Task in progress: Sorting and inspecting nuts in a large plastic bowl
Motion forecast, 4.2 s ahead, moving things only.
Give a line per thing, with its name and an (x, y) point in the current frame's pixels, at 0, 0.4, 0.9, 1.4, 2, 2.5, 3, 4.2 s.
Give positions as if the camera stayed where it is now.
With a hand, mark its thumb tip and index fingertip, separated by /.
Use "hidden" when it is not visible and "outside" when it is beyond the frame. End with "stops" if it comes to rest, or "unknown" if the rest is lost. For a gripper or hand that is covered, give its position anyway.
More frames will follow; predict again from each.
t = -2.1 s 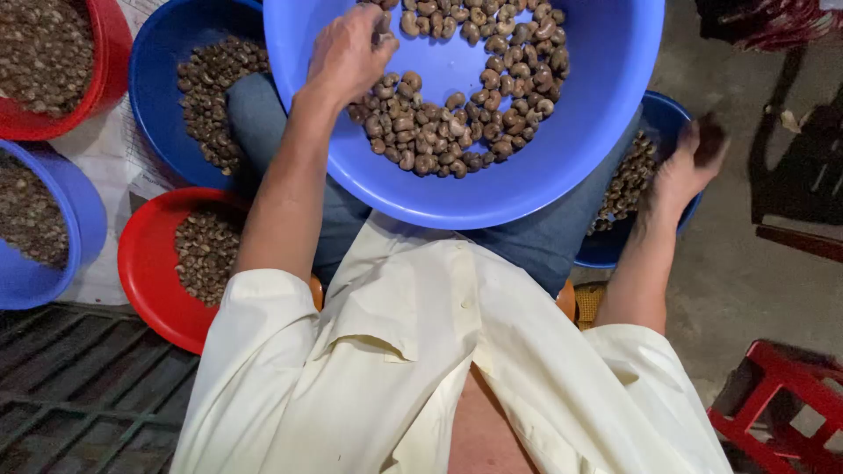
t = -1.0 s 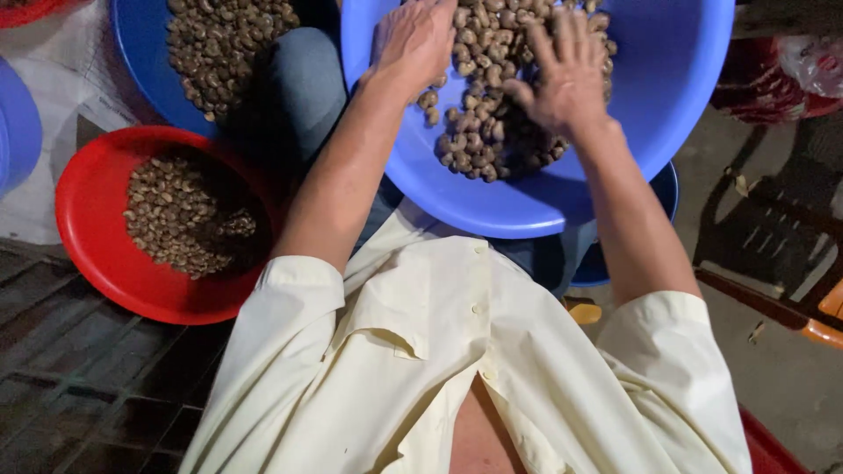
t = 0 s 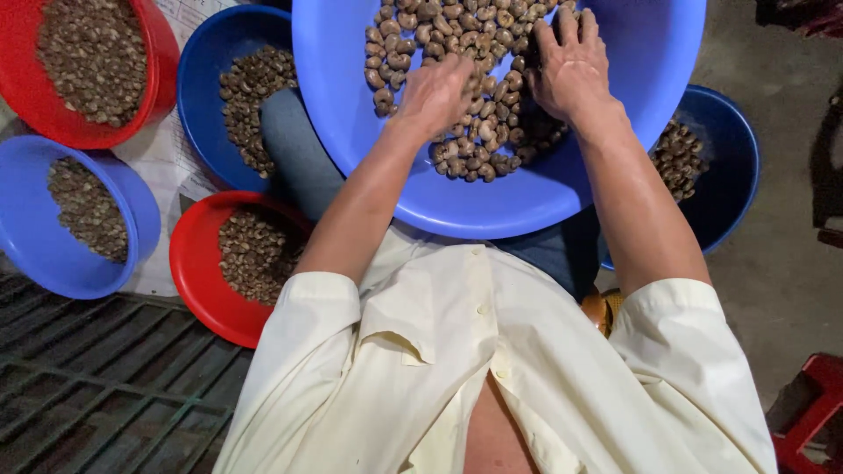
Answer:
handful of brown cashew nuts: hidden hidden (504, 52) (512, 54) (508, 64) (510, 77) (492, 97) (505, 84)
left hand: (461, 93)/(466, 73) (449, 59)/(448, 20) (446, 65)/(447, 62) (459, 62)/(444, 99) (457, 90)/(467, 88) (459, 97)/(469, 85) (459, 105)/(463, 86) (432, 80)/(444, 60)
right hand: (535, 74)/(542, 21) (483, 80)/(478, 47) (495, 65)/(501, 47) (484, 64)/(501, 57) (512, 39)/(508, 42) (490, 52)/(502, 60) (480, 113)/(490, 90) (495, 35)/(494, 52)

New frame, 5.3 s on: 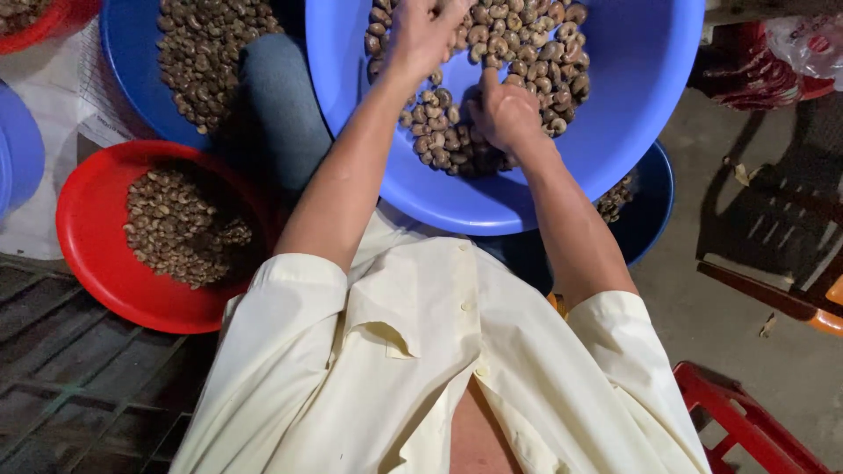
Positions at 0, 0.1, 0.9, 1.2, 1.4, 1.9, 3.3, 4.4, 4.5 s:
handful of brown cashew nuts: (485, 111) (486, 105) (488, 93) (468, 119) (465, 115) (474, 85) (696, 176) hidden hidden
left hand: outside/(467, 5) (461, 14)/(456, 20) (463, 45)/(454, 14) (469, 33)/(461, 39) (470, 33)/(462, 39) (490, 40)/(491, 33) (461, 20)/(462, 26) (436, 84)/(430, 77) (443, 101)/(433, 87)
right hand: (474, 100)/(492, 89) (474, 100)/(495, 72) (461, 96)/(477, 94) (454, 120)/(471, 99) (455, 119)/(471, 102) (507, 30)/(464, 25) (750, 170)/(727, 148) (571, 104)/(581, 83) (518, 133)/(534, 109)

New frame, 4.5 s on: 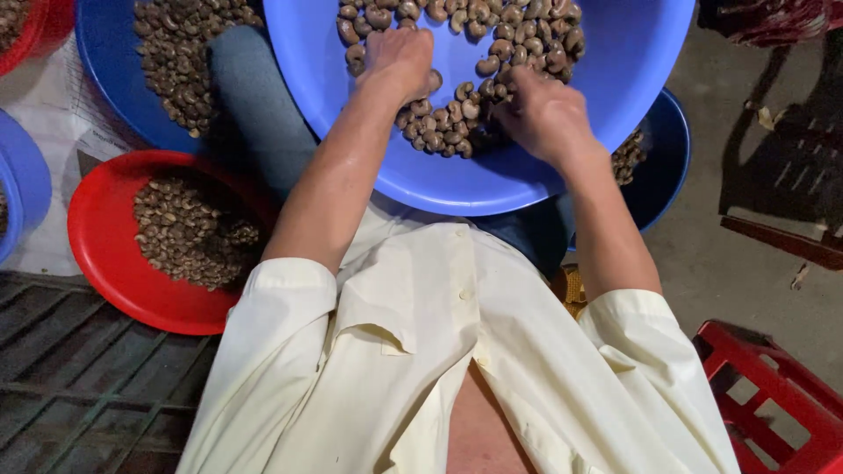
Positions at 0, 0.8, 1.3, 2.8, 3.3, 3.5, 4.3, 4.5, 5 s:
handful of brown cashew nuts: hidden (508, 79) (465, 94) (484, 73) (481, 73) (480, 75) (478, 77) (474, 78) (471, 79)
left hand: (426, 82)/(414, 68) (422, 66)/(429, 57) (438, 27)/(441, 9) (452, 56)/(448, 34) (460, 44)/(450, 39) (454, 38)/(463, 14) (446, 59)/(454, 40) (447, 60)/(448, 23) (447, 64)/(448, 40)
right hand: (505, 109)/(519, 81) (494, 45)/(493, 56) (453, 83)/(463, 61) (481, 32)/(473, 39) (478, 35)/(473, 45) (476, 37)/(471, 44) (471, 43)/(464, 48) (469, 45)/(466, 53) (465, 51)/(459, 56)

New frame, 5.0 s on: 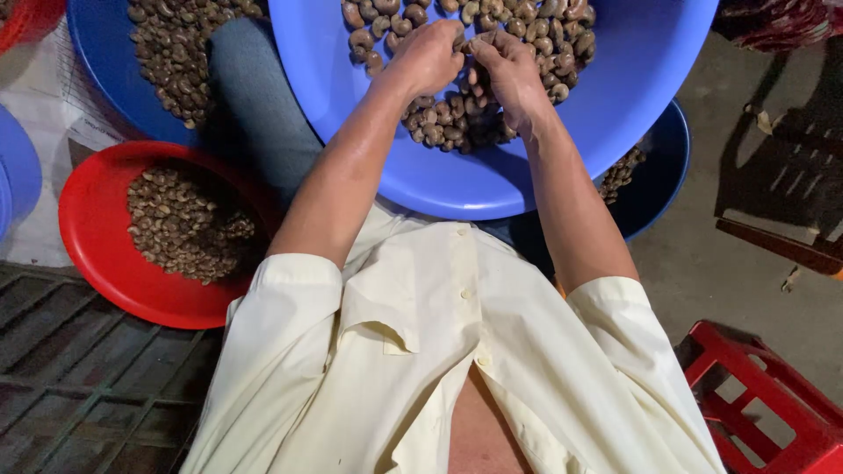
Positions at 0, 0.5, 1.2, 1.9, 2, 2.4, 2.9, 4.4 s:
handful of brown cashew nuts: (481, 74) (480, 74) (477, 76) (476, 78) (476, 79) (478, 83) (506, 55) (479, 100)
left hand: (456, 58)/(458, 32) (455, 64)/(457, 34) (453, 64)/(449, 54) (453, 66)/(452, 57) (451, 66)/(451, 58) (447, 92)/(440, 74) (442, 110)/(447, 98) (409, 23)/(404, 13)
right hand: (477, 45)/(470, 50) (473, 46)/(471, 53) (472, 48)/(468, 56) (471, 52)/(467, 60) (471, 52)/(467, 60) (472, 54)/(469, 65) (496, 39)/(494, 39) (479, 87)/(487, 72)

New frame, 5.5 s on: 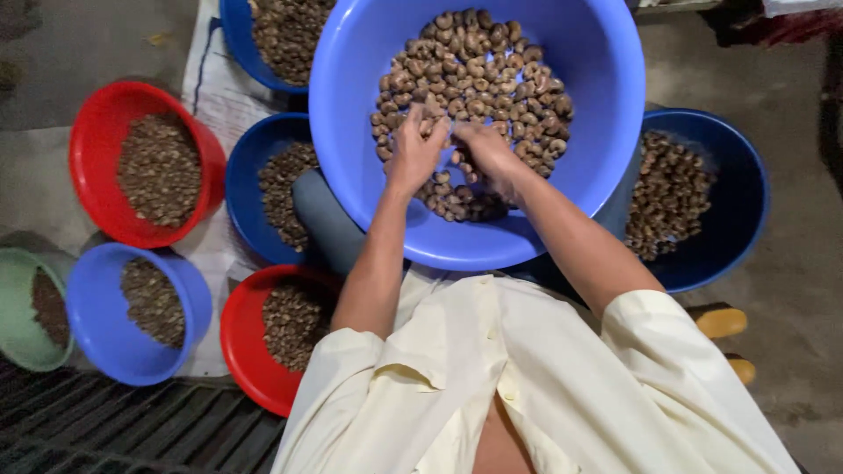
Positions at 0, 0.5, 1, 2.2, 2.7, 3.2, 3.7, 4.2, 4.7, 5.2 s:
handful of brown cashew nuts: (465, 155) (484, 149) (680, 179) hidden hidden hidden hidden hidden hidden hidden
handful of brown cashew nuts: hidden hidden hidden hidden (501, 122) (479, 147) (472, 159) (480, 148) (506, 116) (488, 129)
left hand: (446, 120)/(442, 117) (470, 150)/(475, 141) (492, 264)/(477, 262) (453, 162)/(453, 153) (434, 108)/(434, 116) (455, 136)/(453, 124) (435, 113)/(441, 112) (443, 150)/(431, 143) (424, 100)/(439, 103) (445, 94)/(439, 60)
right hand: (456, 124)/(453, 137) (486, 101)/(472, 123) (719, 152)/(694, 152) (486, 117)/(498, 88) (491, 117)/(495, 104) (467, 148)/(472, 130) (459, 156)/(465, 133) (465, 147)/(472, 148) (497, 94)/(488, 102) (475, 122)/(486, 112)

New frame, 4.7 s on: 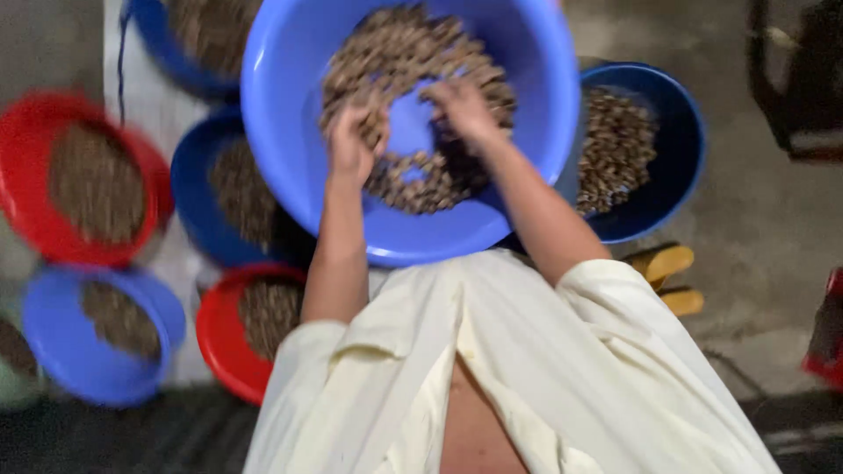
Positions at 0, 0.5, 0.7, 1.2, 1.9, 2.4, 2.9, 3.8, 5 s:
handful of brown cashew nuts: (448, 111) (434, 124) (428, 99) (426, 85) (407, 81) (413, 101) (418, 92) (597, 122) hidden
left hand: (360, 109)/(376, 110) (384, 94)/(371, 60) (393, 106)/(379, 90) (358, 92)/(368, 79) (379, 90)/(363, 87) (370, 82)/(369, 82) (409, 82)/(401, 55) (401, 102)/(401, 103) (443, 150)/(434, 143)
right hand: (434, 90)/(427, 98) (420, 119)/(429, 106) (411, 87)/(406, 51) (411, 59)/(408, 66) (404, 76)/(395, 45) (395, 91)/(390, 85) (416, 51)/(399, 67) (621, 99)/(597, 89) (454, 94)/(449, 87)

